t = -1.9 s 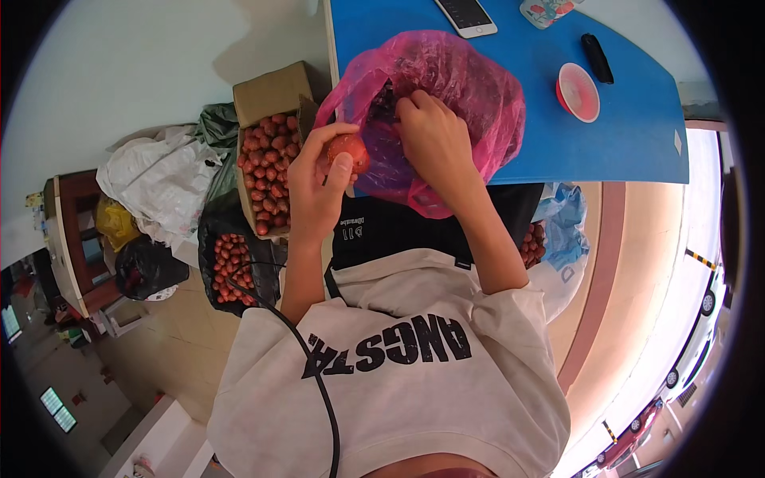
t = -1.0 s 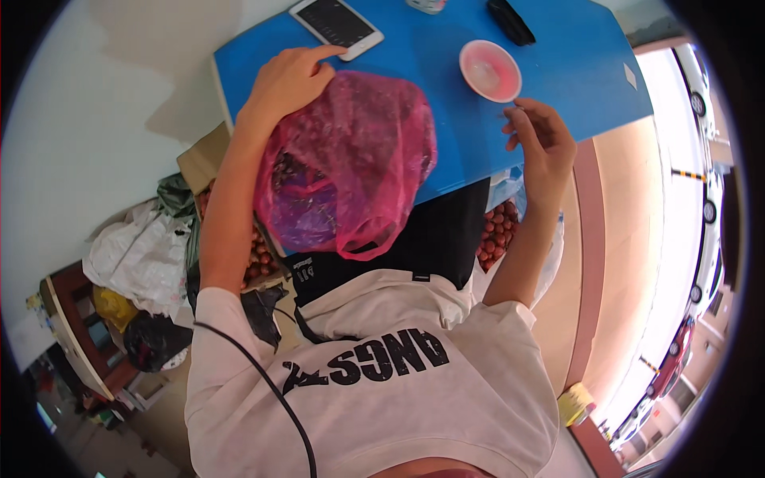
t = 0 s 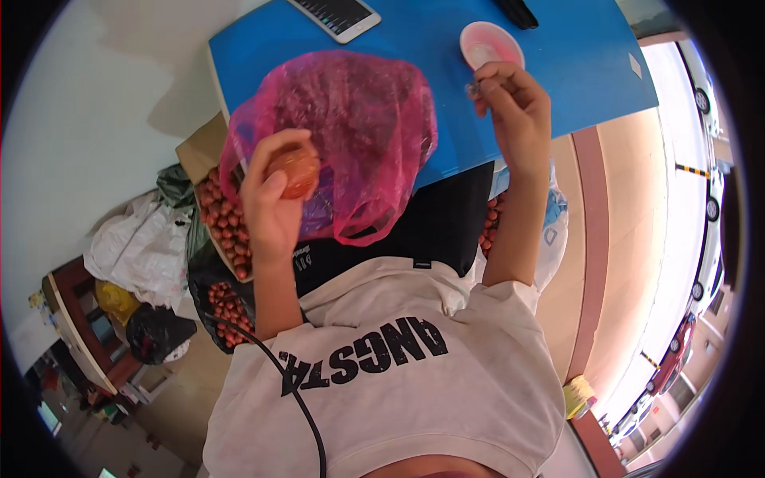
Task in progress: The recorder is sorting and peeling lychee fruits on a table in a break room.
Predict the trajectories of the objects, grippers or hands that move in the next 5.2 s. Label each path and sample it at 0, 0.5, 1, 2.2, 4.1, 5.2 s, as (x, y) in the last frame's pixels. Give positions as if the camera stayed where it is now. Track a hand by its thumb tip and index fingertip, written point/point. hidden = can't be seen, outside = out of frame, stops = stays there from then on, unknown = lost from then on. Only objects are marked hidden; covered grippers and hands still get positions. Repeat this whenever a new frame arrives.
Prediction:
red lychee fruit: (294, 173) (284, 237) (282, 266) (278, 247) hidden hidden
small dark stem: (473, 88) (321, 241) (308, 267) (299, 249) (284, 246) hidden
left hand: (284, 173)/(301, 134) (254, 211)/(282, 209) (256, 244)/(282, 244) (259, 226)/(280, 231) unknown
right hand: (484, 83)/(477, 74) (328, 246)/(329, 234) (316, 268)/(315, 261) (313, 250)/(302, 247) (283, 249)/(295, 242) (506, 159)/(509, 147)

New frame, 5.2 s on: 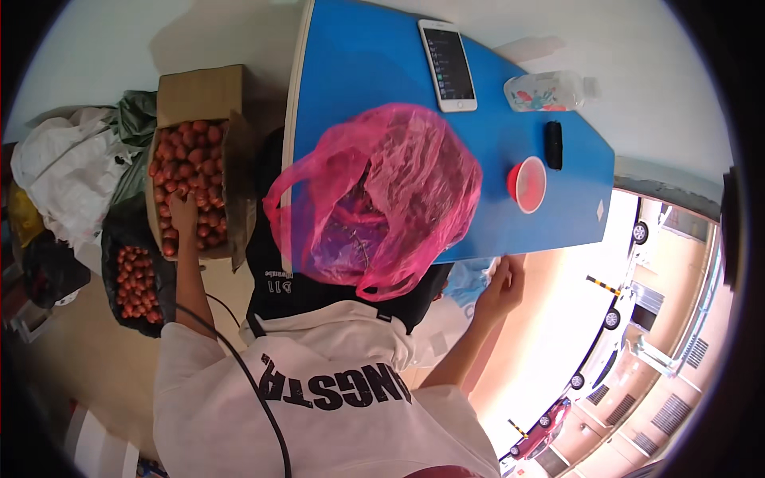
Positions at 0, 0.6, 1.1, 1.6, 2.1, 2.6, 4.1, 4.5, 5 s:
red lychee fruit: hidden hidden hidden (206, 295) hidden hidden (326, 209) (331, 221) (404, 295)
small dark stem: hidden hidden hidden hidden hidden hidden (355, 182) (334, 179) (433, 292)
left hand: (190, 195)/(184, 193) (213, 207)/(200, 203) (198, 192)/(187, 192) (192, 285)/(214, 269) (375, 242)/(382, 228) (375, 227)/(389, 206) (340, 198)/(346, 182) (335, 185)/(333, 167) (417, 292)/(429, 282)
right hand: (496, 266)/(500, 260) (506, 123)/(521, 103) (428, 95)/(459, 65) (432, 142)/(439, 114) (459, 147)/(460, 125) (468, 152)/(468, 134) (458, 136)/(458, 117) (453, 132)/(456, 115) (463, 134)/(467, 116)

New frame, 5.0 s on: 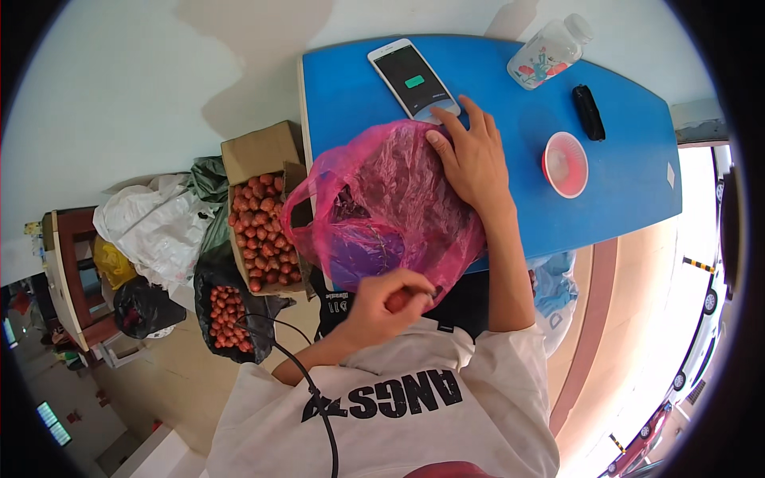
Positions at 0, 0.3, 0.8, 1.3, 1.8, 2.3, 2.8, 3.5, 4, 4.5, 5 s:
red lychee fruit: (398, 300) (396, 284) (378, 257) (364, 267) (365, 246) (428, 258) (422, 246) (400, 254) (395, 253) (407, 254) (409, 252)
small dark stem: (430, 295) (434, 278) (409, 245) (398, 256) (400, 229) (550, 189) (572, 182) (435, 243) (414, 259) (422, 256) (421, 255)
left hand: (414, 297)/(423, 285) (424, 280)/(435, 272) (395, 253)/(405, 244) (387, 257)/(397, 251) (392, 234)/(389, 218) (427, 224)/(433, 220) (411, 217)/(427, 207) (389, 225)/(409, 234) (386, 225)/(401, 236) (399, 232)/(408, 240) (401, 231)/(410, 239)
right hand: (432, 132)/(439, 112) (431, 129)/(436, 109) (414, 132)/(422, 111) (417, 135)/(424, 114) (427, 178)/(430, 150) (552, 198)/(553, 191) (579, 185)/(579, 180) (442, 252)/(449, 241) (426, 266)/(428, 259) (429, 260)/(431, 256) (428, 258)/(430, 255)

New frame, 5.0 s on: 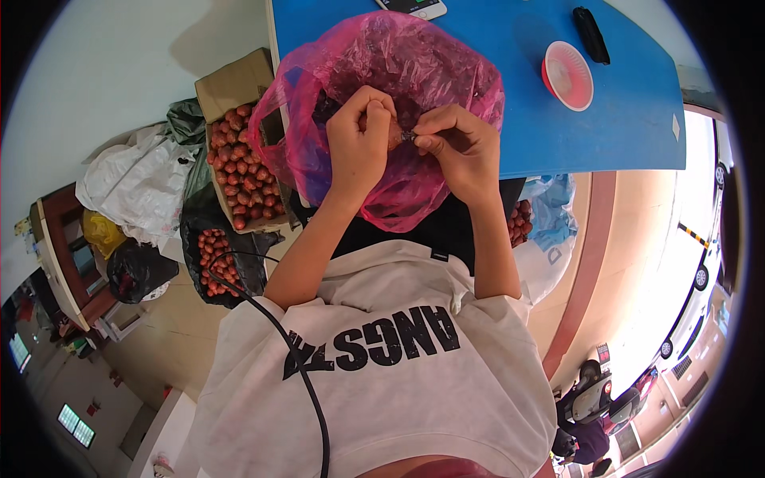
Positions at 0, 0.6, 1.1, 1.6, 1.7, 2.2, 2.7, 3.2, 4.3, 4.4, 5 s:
red lychee fruit: (393, 135) (389, 144) (500, 218) hidden hidden hidden hidden hidden hidden hidden hidden
small dark stem: (409, 136) (402, 150) hidden hidden hidden hidden hidden hidden hidden hidden hidden
red lychee fruit: hidden hidden hidden hidden hidden hidden hidden (210, 166) (484, 196) (507, 201) (520, 168)
small dark stem: hidden hidden hidden hidden hidden hidden hidden hidden (668, 144) (663, 136) (652, 134)
left hand: (382, 109)/(394, 119) (375, 119)/(389, 129) (335, 201)/(352, 182) (194, 176)/(201, 167) (202, 170)/(205, 163) (221, 154)/(205, 152) (218, 155)/(207, 154) (214, 167)/(205, 157) (483, 228)/(488, 174) (506, 222)/(511, 171) (523, 183)/(528, 146)
right hand: (419, 142)/(420, 134) (410, 157)/(405, 152) (516, 242)/(518, 235) (535, 180)/(538, 167) (498, 97)/(496, 80) outside outside (305, 108)/(297, 102) (677, 148)/(674, 147) (669, 134)/(668, 135) (654, 135)/(653, 133)

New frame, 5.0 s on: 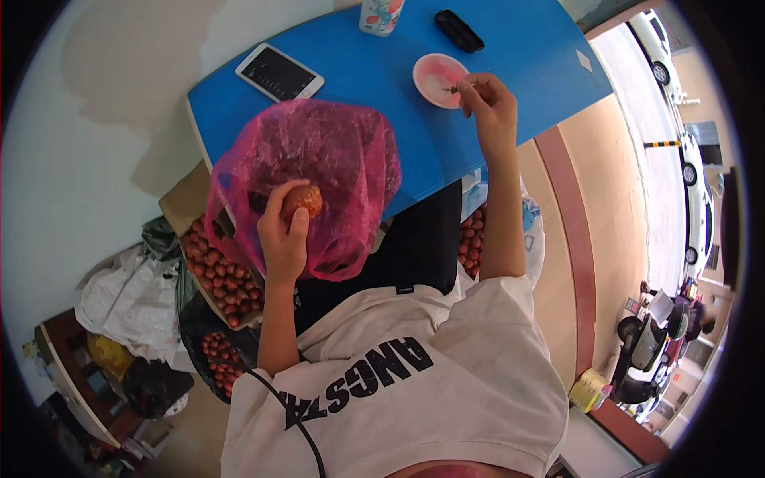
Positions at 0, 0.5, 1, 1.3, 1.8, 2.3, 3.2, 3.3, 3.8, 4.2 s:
red lychee fruit: (304, 202) (257, 223) (244, 233) (230, 240) (216, 250) (163, 273) (80, 325) (80, 328) (81, 349) (85, 360)
small dark stem: (454, 90) (279, 210) (259, 229) hidden hidden hidden (83, 324) (82, 327) (84, 349) (88, 361)
left hand: (308, 210)/(307, 184) (245, 225)/(263, 207) (235, 233)/(253, 221) (229, 232)/(238, 218) (210, 241)/(226, 236) (154, 265)/(168, 261) (78, 325)/(84, 321) (77, 327)/(82, 324) (80, 349)/(83, 346) (84, 360)/(87, 358)
right hand: (454, 89)/(458, 87) (284, 210)/(287, 200) (266, 230)/(261, 223) (257, 237)/(252, 233) (235, 256)/(231, 257) (169, 279)/(167, 281) (86, 325)/(83, 325) (85, 327)/(82, 328) (85, 349)/(84, 350) (89, 361)/(88, 361)

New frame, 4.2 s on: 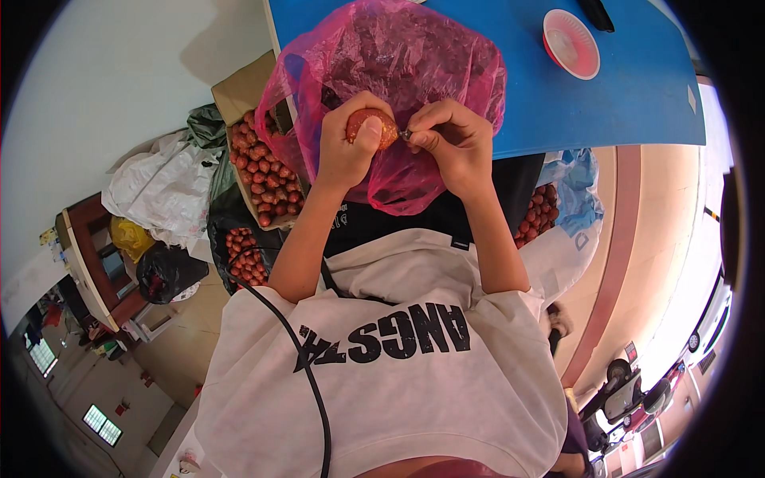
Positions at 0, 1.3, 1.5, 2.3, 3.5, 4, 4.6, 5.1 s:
red lychee fruit: (372, 129) (670, 191) hidden hidden hidden hidden hidden hidden
small dark stem: (405, 135) (669, 193) hidden hidden hidden hidden hidden hidden
left hand: (384, 122)/(392, 122) (675, 194)/(672, 182) unknown
right hand: (408, 137)/(416, 132) (667, 197)/(672, 194) unknown

